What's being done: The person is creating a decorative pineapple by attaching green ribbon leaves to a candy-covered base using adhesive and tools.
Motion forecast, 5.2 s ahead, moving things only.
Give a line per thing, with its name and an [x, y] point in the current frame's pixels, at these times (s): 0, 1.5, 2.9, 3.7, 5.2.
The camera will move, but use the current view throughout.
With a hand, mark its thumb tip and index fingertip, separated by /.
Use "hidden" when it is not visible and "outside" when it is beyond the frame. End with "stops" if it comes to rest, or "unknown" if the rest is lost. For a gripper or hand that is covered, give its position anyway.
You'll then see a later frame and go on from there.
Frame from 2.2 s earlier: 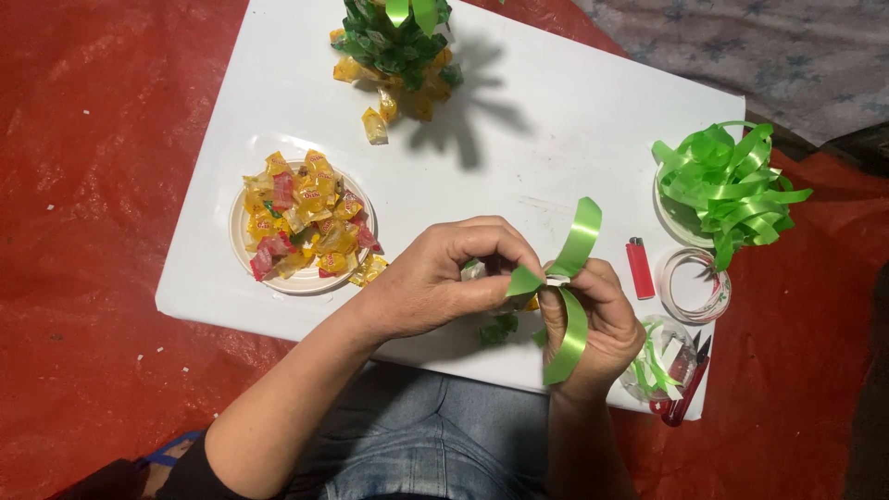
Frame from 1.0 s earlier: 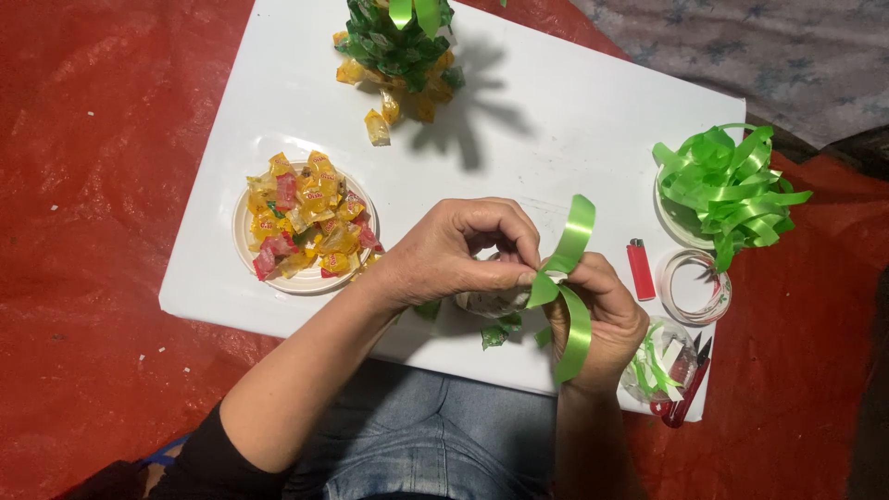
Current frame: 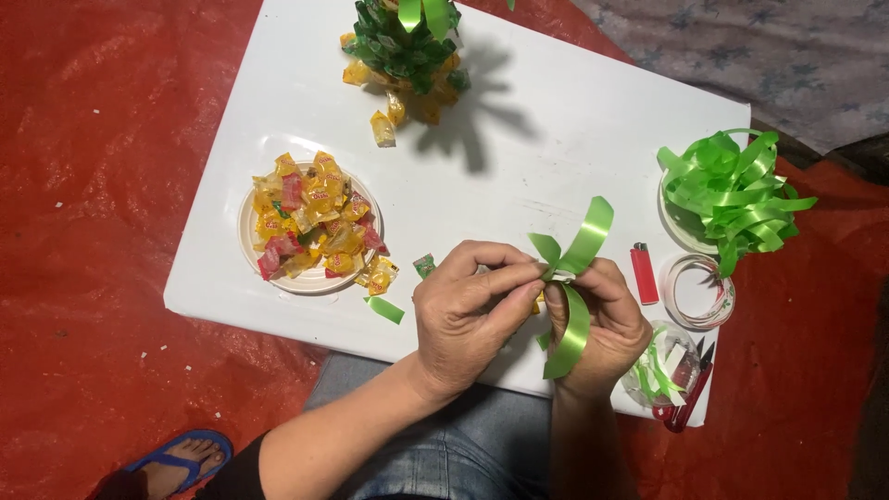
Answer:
pineapple base with ribbon crown: [542, 287] [532, 284] [499, 280] stops
short green ribbon leaf: [546, 249] [523, 251] [534, 238] stops
left hand: [541, 281]/[538, 264] [530, 308]/[528, 273] [587, 436]/[601, 415] [700, 212]/[698, 205] [750, 167]/[738, 181]
right hand: [542, 280]/[564, 271] [544, 300]/[563, 278] [758, 155]/[778, 160] [759, 168]/[771, 154] [745, 181]/[746, 168]

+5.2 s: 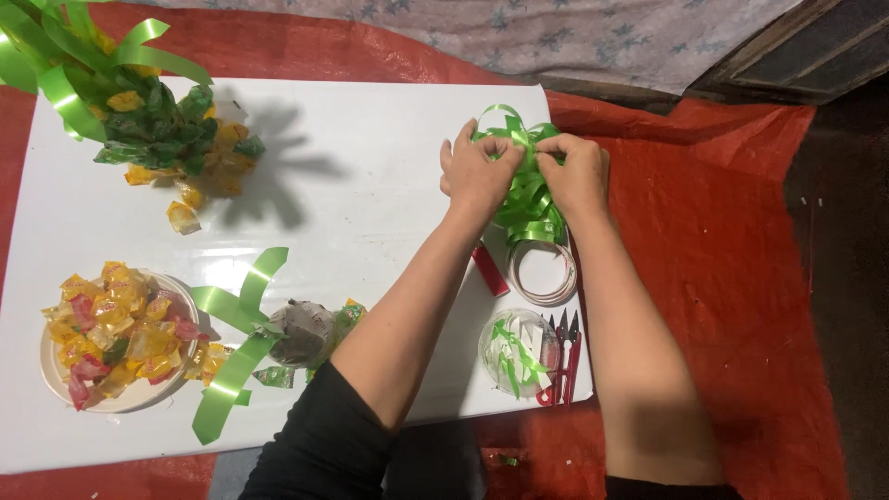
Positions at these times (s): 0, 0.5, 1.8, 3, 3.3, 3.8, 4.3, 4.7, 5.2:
green ribbon leaf: hidden hidden hidden hidden hidden [513, 244] [382, 346] [381, 331] [361, 362]
green ribbon leaf: hidden hidden hidden [505, 225] [501, 244] [442, 383] [313, 486] [215, 450] [170, 372]
pile of green ribbon strips: [522, 183] [518, 181] [521, 171] [507, 174] [488, 174] [486, 190] stops
left hand: [520, 148]/[516, 164] [491, 128]/[494, 123] [480, 196]/[483, 184] [488, 238]/[486, 235] [463, 254]/[464, 245] [410, 343]/[404, 335] [308, 444]/[310, 442] [226, 413]/[216, 404] [217, 357]/[211, 335]
right hand: [541, 157]/[536, 146] [535, 155]/[536, 147] [554, 220]/[550, 208] [510, 231]/[512, 230] [499, 237]/[504, 238] [486, 268]/[481, 261] [341, 382]/[341, 333] [345, 349]/[354, 316] [309, 350]/[326, 333]

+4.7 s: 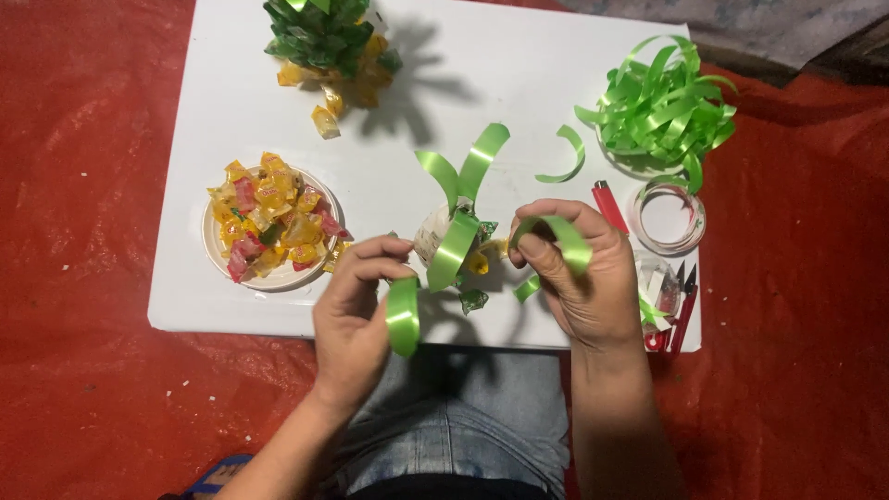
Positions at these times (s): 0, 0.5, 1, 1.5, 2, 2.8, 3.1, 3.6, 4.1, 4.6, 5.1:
pineapple base with ribbon crown: [447, 239] [447, 239] [447, 239] [449, 236] [451, 234] [451, 233] [453, 233] [459, 233] [462, 231] stops
green ribbon leaf: [558, 231] [547, 253] [528, 250] [512, 243] [509, 246] [510, 240] [514, 236] [503, 246] [501, 242] [496, 258] [499, 251]
green ribbon leaf: [403, 314] [360, 241] [399, 248] [418, 240] [426, 237] [477, 263] [478, 261] [476, 254] [474, 253] [470, 259] [473, 270]
left hand: [410, 285]/[407, 273] [400, 234]/[392, 215] [424, 228]/[415, 216] [433, 226]/[425, 215] [438, 225]/[431, 215] [436, 223]/[439, 222] [449, 218]/[439, 222] [457, 228]/[443, 221] [454, 227]/[444, 216] [461, 239]/[442, 226] [458, 243]/[444, 229]
right hand: [521, 243]/[528, 215] [497, 235]/[514, 222] [492, 229]/[497, 218] [479, 219]/[485, 210] [479, 218]/[485, 210] [489, 211]/[483, 206] [488, 208]/[488, 203] [485, 217]/[483, 207] [485, 213]/[487, 198] [479, 224]/[481, 209] [474, 221]/[481, 202]

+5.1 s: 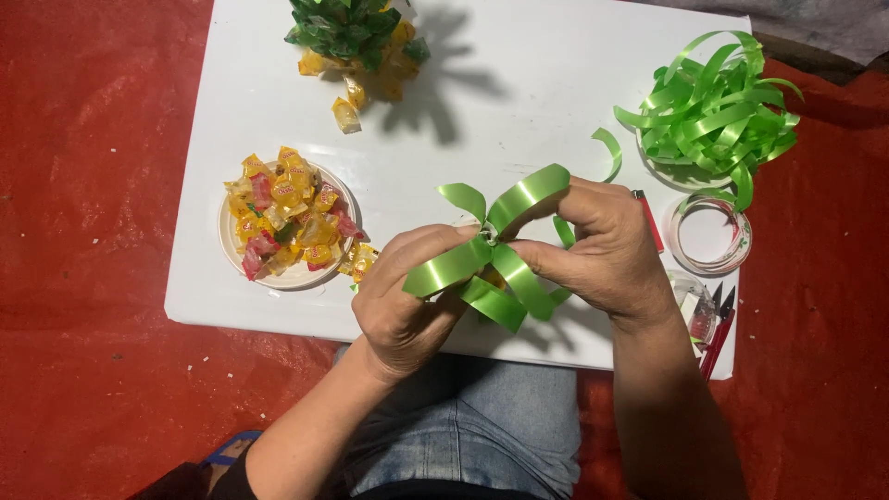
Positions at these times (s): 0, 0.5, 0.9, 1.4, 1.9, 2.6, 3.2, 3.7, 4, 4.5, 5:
short green ribbon leaf: [465, 199] [462, 196] [457, 196] [457, 206] [452, 206] [457, 204] [460, 203] [469, 209] [469, 210] [454, 215] [437, 229]
green ribbon leaf: [522, 279] [515, 283] [530, 274] [524, 288] [534, 278] [535, 239] [533, 264] [536, 255] [531, 255] [539, 239] [514, 197]
green ribbon leaf: [493, 303] [492, 309] [492, 315] [494, 323] [496, 328] [486, 317] [492, 321] [499, 326] [496, 326] [500, 338] [475, 338]
left hand: [478, 270]/[464, 257] [475, 275]/[469, 261] [483, 280]/[461, 274] [486, 285]/[466, 282] [475, 270]/[462, 272] [481, 278]/[467, 263] [484, 278]/[470, 275] [489, 285]/[485, 277] [492, 288]/[485, 279] [486, 299]/[468, 290] [471, 299]/[456, 296]
right hand: [496, 245]/[506, 224] [497, 248]/[514, 232] [500, 257]/[508, 245] [496, 259]/[506, 238] [497, 265]/[509, 236] [488, 254]/[511, 237] [496, 251]/[508, 257] [496, 253]/[514, 254] [500, 256]/[516, 248] [508, 256]/[510, 256] [478, 265]/[504, 245]

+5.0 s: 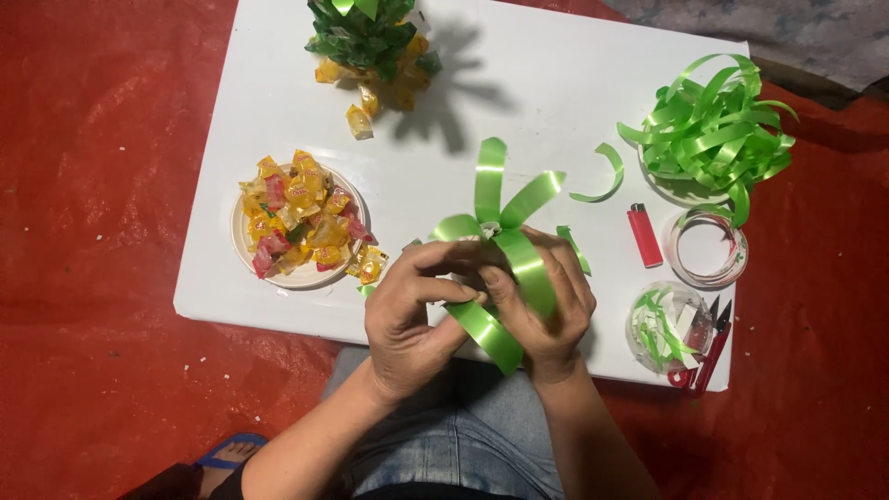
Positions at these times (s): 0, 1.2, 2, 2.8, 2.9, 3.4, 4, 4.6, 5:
short green ribbon leaf: [456, 228] [483, 240] [478, 253] stops
green ribbon leaf: [532, 199] [527, 173] [514, 176] [514, 176] [514, 176] [514, 176] [514, 176] [517, 171] [522, 173]
green ribbon leaf: [488, 333] [477, 305] [509, 316] [483, 352] [447, 338] [412, 370] [433, 379] [416, 251] [425, 241]
green ribbon leaf: hidden hidden hidden [546, 319] [536, 321] [539, 336] [494, 361] [557, 305] [534, 297]
left hand: [484, 296]/[470, 293] [500, 284]/[494, 262] [514, 299]/[507, 295] [503, 336]/[521, 321] [490, 341]/[511, 318] [488, 354]/[479, 352] [485, 341]/[476, 337] [424, 224]/[438, 209] [439, 212]/[458, 199]
right hand: [490, 265]/[516, 247] [495, 238]/[516, 222] [520, 311]/[537, 277] [543, 316]/[532, 310] [551, 320]/[545, 312] [533, 323]/[548, 322] [509, 340]/[524, 313] [521, 270]/[535, 253] [522, 253]/[531, 237]

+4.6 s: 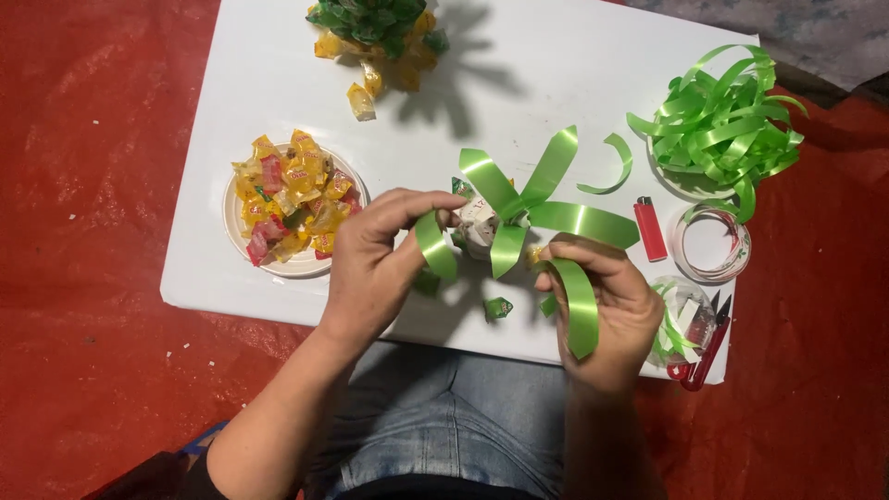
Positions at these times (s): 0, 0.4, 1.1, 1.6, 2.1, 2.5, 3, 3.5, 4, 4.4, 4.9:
pineapple base with ribbon crown: [492, 222] [501, 228] [513, 230] [519, 231] [521, 232] [513, 239] [504, 240] stops
short green ribbon leaf: [507, 247] [504, 253] [502, 255] [518, 261] [537, 264] [531, 269] [531, 271] [522, 272] stops
green ribbon leaf: [551, 165] [550, 167] [548, 170] [555, 172] [531, 166] [520, 169] [520, 169] [520, 168] [521, 170] [526, 176] [527, 175]
green ribbon leaf: [435, 246] [445, 236] [462, 237] [472, 237] [463, 249] [453, 256] [449, 258] [443, 260] stops
green ribbon leaf: [579, 304] [551, 295] [537, 279] [552, 282] [572, 270] [567, 269] [570, 260] [568, 258] [561, 266] [558, 263] [552, 283]
left hand: [444, 218]/[459, 202] [462, 206]/[481, 192] [498, 226]/[502, 212] [506, 236]/[508, 214] [506, 242]/[518, 205] [507, 241]/[521, 202] [509, 244]/[523, 211] [500, 246]/[519, 216] [498, 248]/[519, 220] stops
right hand: [542, 268]/[557, 250] [539, 249]/[549, 232] [533, 234]/[557, 210] [600, 224]/[568, 201] [515, 250]/[532, 214] [524, 242]/[541, 226] [520, 241]/[540, 237] [523, 240]/[540, 236] [517, 239]/[532, 234] [517, 249]/[532, 246] [523, 248]/[536, 242]

